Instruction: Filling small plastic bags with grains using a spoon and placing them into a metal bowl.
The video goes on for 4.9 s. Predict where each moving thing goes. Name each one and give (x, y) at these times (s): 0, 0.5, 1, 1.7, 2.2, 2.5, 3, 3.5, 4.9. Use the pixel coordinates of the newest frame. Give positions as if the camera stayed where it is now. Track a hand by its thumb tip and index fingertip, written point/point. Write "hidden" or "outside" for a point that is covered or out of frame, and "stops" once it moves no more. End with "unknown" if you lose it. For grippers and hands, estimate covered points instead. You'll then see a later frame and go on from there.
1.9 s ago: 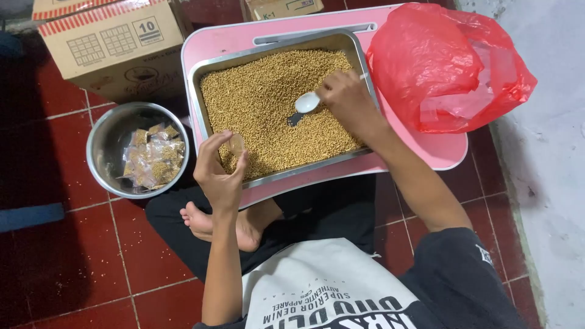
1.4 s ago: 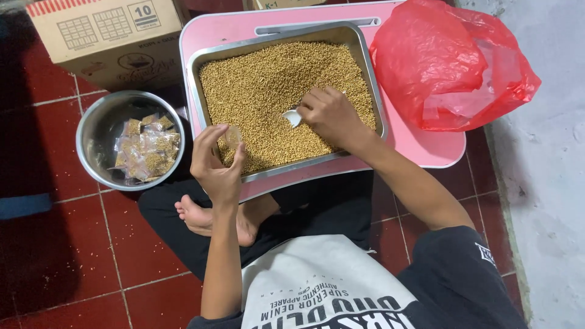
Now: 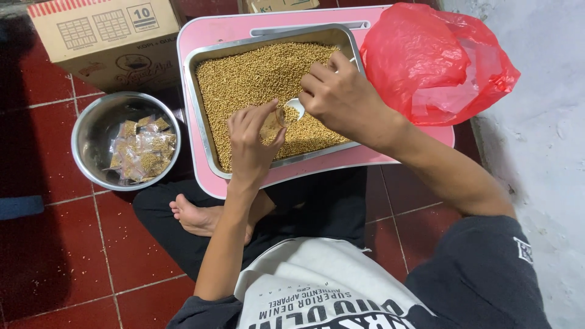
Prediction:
white plastic spoon: (300, 104) (296, 109) (332, 102) (324, 98) stops
small clear plastic bag: (271, 124) (275, 126) (270, 120) (281, 126) (283, 131) (284, 134) (284, 138) (296, 147) hidden
left hand: (284, 129)/(277, 100) (287, 128)/(278, 104) (285, 128)/(270, 105) (280, 127)/(272, 117) (286, 129)/(281, 116) (286, 134)/(284, 121) (282, 136)/(281, 130) (288, 145)/(294, 144) (164, 152)/(141, 143)
right hand: (313, 89)/(320, 95) (312, 95)/(317, 95) (335, 104)/(335, 94) (288, 128)/(288, 125) (283, 127)/(284, 120) (283, 131)/(284, 126) (285, 132)/(290, 132) (303, 143)/(308, 140) (421, 114)/(423, 113)

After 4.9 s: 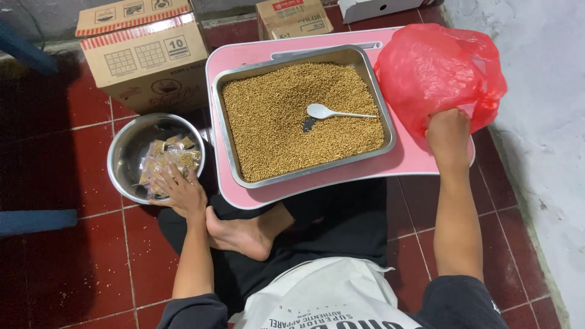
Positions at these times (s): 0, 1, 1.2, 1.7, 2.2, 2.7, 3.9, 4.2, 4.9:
white plastic spoon: (337, 113) (337, 113) (337, 113) (337, 113) (337, 113) (337, 113) (334, 94) (323, 105) (313, 115)
small clear plastic bag: hidden (390, 111) (360, 124) (321, 154) (306, 159) (328, 171) (243, 155) (242, 154) (258, 149)
left hand: (190, 170)/(170, 162) (164, 177)/(146, 176) (153, 182)/(140, 176) (330, 171)/(311, 138) (321, 162)/(308, 141) (334, 162)/(336, 151) (255, 158)/(237, 142) (256, 158)/(238, 143) (269, 152)/(247, 130)
right hand: (434, 126)/(436, 125) (387, 108)/(384, 107) (350, 123)/(354, 122) (312, 151)/(322, 153) (309, 160)/(318, 151) (302, 176)/(300, 163) (339, 90)/(340, 93) (329, 96)/(328, 104) (315, 113)/(318, 116)

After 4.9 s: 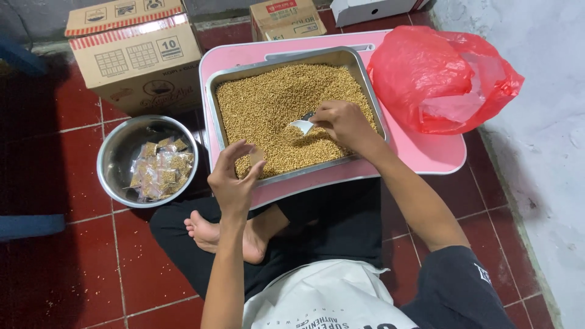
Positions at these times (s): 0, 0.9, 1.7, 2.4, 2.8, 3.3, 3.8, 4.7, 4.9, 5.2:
white plastic spoon: (310, 123) (308, 119) (296, 101) (327, 115) stops
small clear plastic bag: (256, 156) (279, 137) (274, 135) (279, 131) (289, 135) (298, 143) (301, 152) (148, 171) hidden hidden
left hand: (267, 159)/(245, 138) (292, 142)/(271, 106) (285, 135)/(254, 108) (294, 134)/(258, 114) (294, 133)/(269, 120) (302, 139)/(286, 122) (296, 147)/(291, 136) (159, 174)/(157, 167) (172, 178)/(159, 168) (180, 171)/(161, 168)
right hand: (312, 121)/(315, 124) (310, 106)/(319, 114) (313, 85)/(315, 90) (301, 141)/(302, 122) (290, 135)/(287, 127) (292, 140)/(295, 137) (303, 147)/(301, 147) (435, 116)/(435, 114) (430, 117)/(424, 119) (430, 120)/(421, 121)

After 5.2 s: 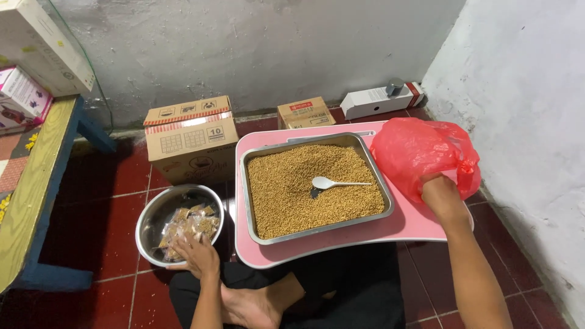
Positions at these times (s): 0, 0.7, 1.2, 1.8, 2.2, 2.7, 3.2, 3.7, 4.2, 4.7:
small clear plastic bag: hidden hidden (411, 190) (417, 241) (374, 209) (321, 200) (328, 212) (323, 227) (316, 243) (299, 251)
left hand: (203, 236)/(187, 232) (205, 231)/(188, 224) (206, 232)/(177, 226) (143, 234)/(148, 228) (155, 215)/(158, 214) (265, 209)/(257, 184) (338, 224)/(322, 199) (332, 231)/(325, 212) (323, 249)/(322, 230) (308, 252)/(308, 237)
right hand: (428, 191)/(421, 192) (419, 184)/(422, 188) (417, 201)/(427, 184) (418, 253)/(426, 240) (360, 220)/(367, 196) (316, 204)/(324, 192) (325, 226)/(326, 204) (318, 232)/(321, 229) (322, 241)/(323, 242) (314, 247)/(306, 248)

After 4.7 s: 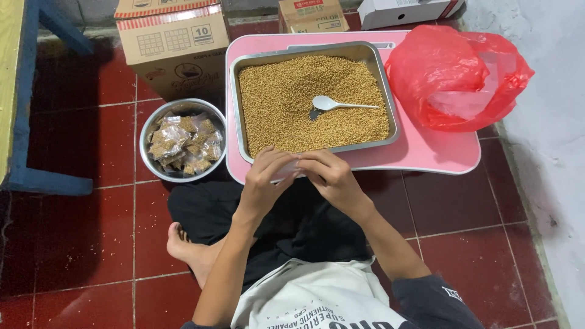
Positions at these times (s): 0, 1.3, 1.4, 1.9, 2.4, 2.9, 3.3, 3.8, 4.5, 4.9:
white plastic spoon: (340, 104) (337, 91) (333, 95) (311, 112) (323, 88) (325, 90) (321, 95) (305, 95) (335, 106) (333, 111)
small clear plastic bag: (287, 170) (243, 125) (243, 124) (244, 126) (273, 117) (292, 119) (298, 119) (295, 116) (291, 111) (313, 111)
left hand: (298, 172)/(298, 156) (253, 127)/(241, 117) (253, 127)/(241, 117) (256, 128)/(242, 116) (282, 120)/(278, 101) (306, 118)/(299, 99) (311, 122)/(306, 102) (307, 118)/(296, 98) (307, 113)/(294, 101) (319, 110)/(308, 101)
right hand: (303, 166)/(294, 166) (346, 86)/(346, 90) (343, 87)/(343, 95) (319, 106)/(321, 112) (333, 82)/(334, 86) (337, 85)/(331, 86) (336, 84)/(337, 85) (323, 80)/(325, 81) (342, 105)/(339, 100) (311, 112)/(311, 103)

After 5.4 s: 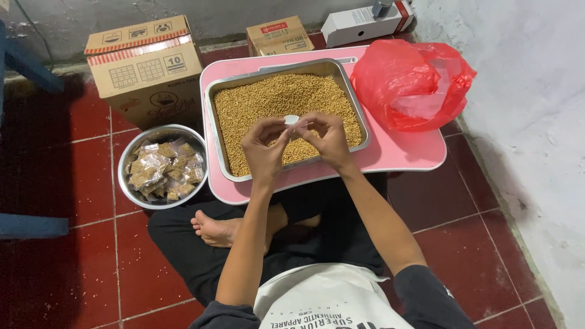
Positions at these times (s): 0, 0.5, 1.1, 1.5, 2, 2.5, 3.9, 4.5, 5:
small clear plastic bag: (292, 133) (290, 141) (183, 155) hidden hidden hidden hidden hidden hidden
small clear plastic bag: hidden hidden hidden hidden hidden hidden (344, 170) (281, 198) (262, 185)
left hand: (296, 130)/(286, 120) (294, 140)/(288, 131) (218, 145)/(226, 143) (162, 185)/(151, 180) (185, 178)/(177, 179) (185, 178)/(184, 187) (171, 192)/(170, 187) (272, 204)/(269, 194) (261, 186)/(264, 173)
right hand: (288, 131)/(290, 125) (288, 139)/(291, 138) (337, 130)/(338, 133) (419, 113)/(419, 110) (408, 111)/(411, 108) (413, 68)/(418, 57) (343, 179)/(342, 181) (284, 211)/(282, 211) (277, 189)/(273, 184)

